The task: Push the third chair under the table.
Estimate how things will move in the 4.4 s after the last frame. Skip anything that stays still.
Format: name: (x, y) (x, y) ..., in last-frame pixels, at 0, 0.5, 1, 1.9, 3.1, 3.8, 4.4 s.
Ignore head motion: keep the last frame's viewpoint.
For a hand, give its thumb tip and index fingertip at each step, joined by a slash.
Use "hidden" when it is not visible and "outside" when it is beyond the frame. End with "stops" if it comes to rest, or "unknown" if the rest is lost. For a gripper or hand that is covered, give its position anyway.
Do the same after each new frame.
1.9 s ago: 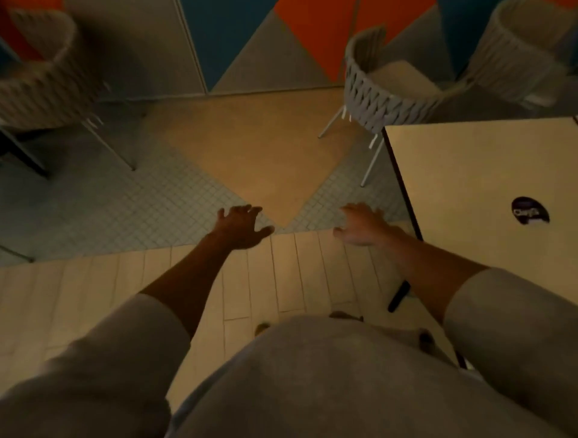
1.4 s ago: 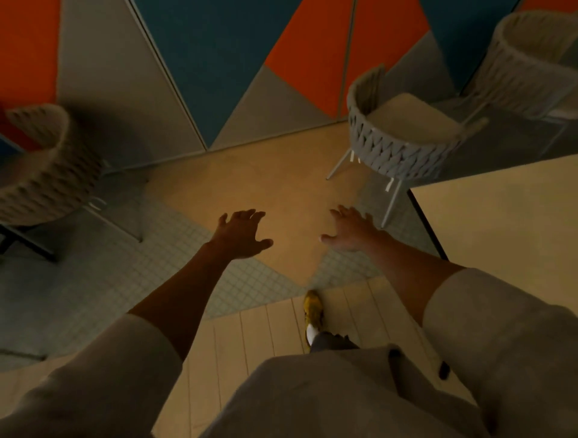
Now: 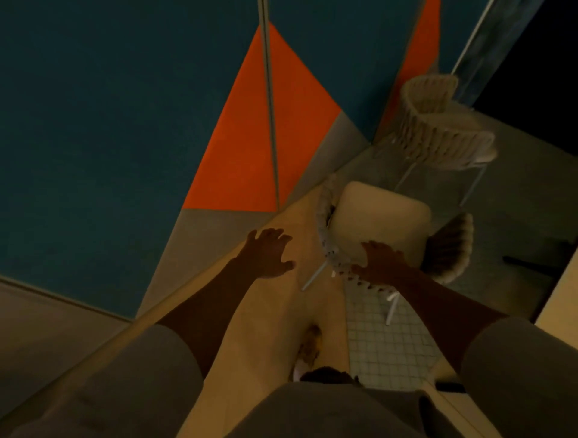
woven beige chair: (387, 235) (387, 235) (387, 235) (376, 234) (368, 232) (358, 222) (356, 226)
left hand: (295, 261)/(289, 234) (316, 199)/(313, 178) (351, 188)/(360, 172) (341, 224)/(350, 212) (321, 236)/(329, 237) (309, 209)/(316, 211) (308, 204)/(295, 202)
right hand: (348, 264)/(364, 241) (364, 209)/(379, 195) (387, 203)/(404, 198) (367, 235)/(384, 235) (344, 254)/(358, 244) (352, 253)/(361, 244) (362, 265)/(366, 252)

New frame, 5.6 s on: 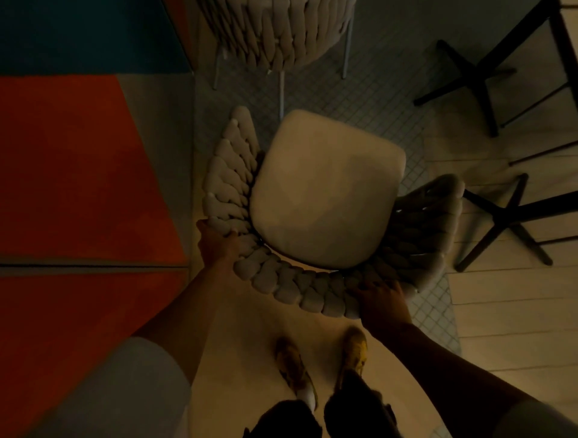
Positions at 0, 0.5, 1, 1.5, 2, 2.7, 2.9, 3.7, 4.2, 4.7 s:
woven beige chair: (327, 208) (323, 199) (324, 166) (325, 153) (318, 155) (332, 154) (347, 154) (363, 148) (376, 147) (393, 158)
left hand: (234, 230)/(215, 225) (233, 221)/(214, 217) (235, 175)/(212, 168) (232, 160)/(207, 126) (226, 209)/(248, 202) (230, 176)/(257, 181) (245, 163)/(270, 172) (255, 146)/(280, 157) (280, 117)/(292, 131) (309, 106)/(318, 118)
right hand: (359, 306)/(346, 287) (353, 310)/(341, 280) (331, 276)/(325, 245) (299, 259)/(316, 240) (290, 254)/(308, 239) (281, 239)/(297, 229) (288, 234)/(306, 227) (325, 246)/(344, 233) (314, 227)/(332, 223) (309, 217)/(330, 219)

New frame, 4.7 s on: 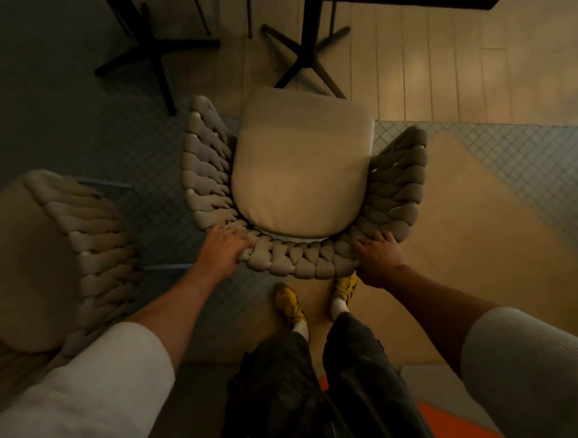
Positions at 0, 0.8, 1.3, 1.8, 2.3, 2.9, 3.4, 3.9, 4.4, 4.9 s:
woven beige chair: (303, 181) (294, 186) (293, 187) (299, 185) (315, 170) (319, 170) (316, 171) (320, 164) (325, 144) (332, 122)
left hand: (235, 260)/(247, 250) (250, 270)/(252, 247) (210, 214)/(188, 217) (218, 228)/(190, 220) (247, 202)/(220, 196) (298, 256)/(283, 230) (281, 257)/(289, 240) (283, 241)/(295, 228) (305, 219)/(307, 201) (315, 188)/(313, 178)
right hand: (357, 272)/(354, 247) (357, 271)/(349, 257) (384, 226)/(406, 240) (388, 221)/(396, 234) (408, 208)/(415, 220) (361, 259)/(373, 239) (344, 264)/(356, 243) (352, 254)/(359, 231) (362, 223)/(366, 202) (372, 190)/(376, 173)

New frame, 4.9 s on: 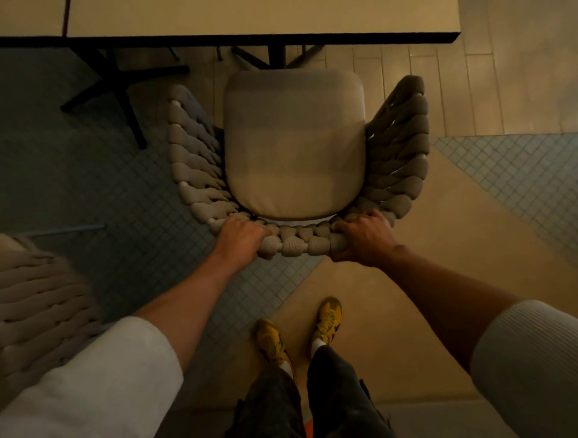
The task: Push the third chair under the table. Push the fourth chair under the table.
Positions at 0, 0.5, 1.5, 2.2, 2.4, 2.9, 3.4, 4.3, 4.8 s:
woven beige chair: (296, 161) (317, 141) (242, 158) stops
woven beige chair: (34, 316) (34, 316) (34, 316) (34, 316) (34, 316) (34, 316) outside outside outside
left hand: (267, 252)/(266, 239) (294, 228)/(286, 213) (250, 284)/(231, 249) (95, 427)/(67, 388) outside/(11, 432) outside outside outside unknown
right hand: (329, 256)/(335, 232) (349, 226)/(357, 212) (309, 271)/(310, 235) (148, 378)/(136, 316) (83, 416)/(68, 347) outside outside (3, 361)/(45, 338) unknown

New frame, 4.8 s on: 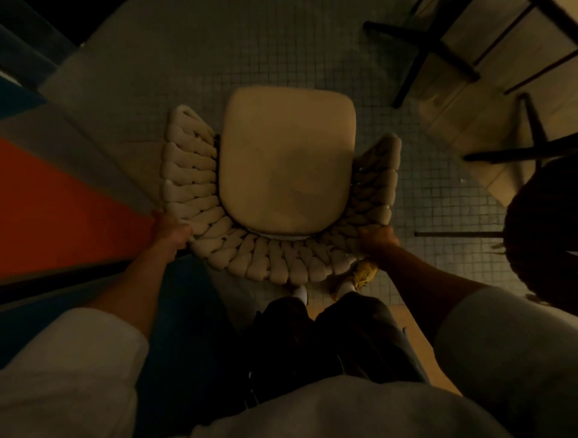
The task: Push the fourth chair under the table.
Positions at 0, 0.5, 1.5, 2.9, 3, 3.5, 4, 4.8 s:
woven beige chair: (302, 181) (334, 177) (352, 174) (338, 161) (337, 160) (341, 156) (357, 135) (385, 105)

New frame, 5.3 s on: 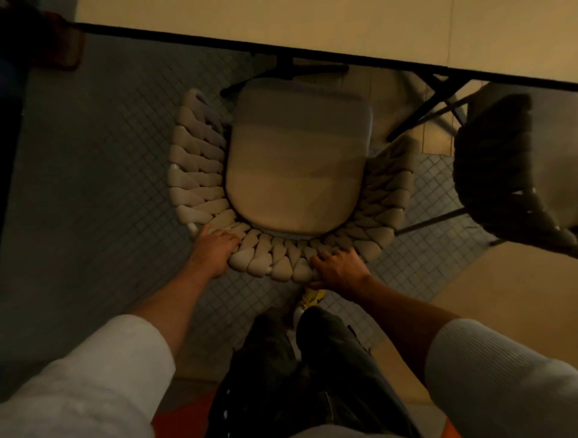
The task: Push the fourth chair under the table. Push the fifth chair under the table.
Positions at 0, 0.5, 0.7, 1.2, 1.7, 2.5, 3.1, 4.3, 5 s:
woven beige chair: (533, 163) (533, 163) (533, 163) (533, 163) (533, 163) (533, 163) (533, 163) (546, 181) (526, 189)
woven beige chair: (296, 175) (296, 158) (295, 156) (296, 135) (289, 132) (278, 127) stops
left hand: (231, 258)/(241, 241) (237, 228)/(239, 212) (233, 223)/(238, 210) (235, 182)/(240, 175) (246, 191)/(243, 171) (420, 232)/(408, 205) (493, 220)/(475, 195) (570, 185)/(534, 173) (553, 227)/(525, 195)
right hand: (309, 284)/(314, 258) (310, 245)/(313, 219) (310, 239)/(316, 214) (314, 198)/(326, 177) (330, 207)/(335, 181) (485, 271)/(498, 243) (531, 256)/(539, 235) outside outside

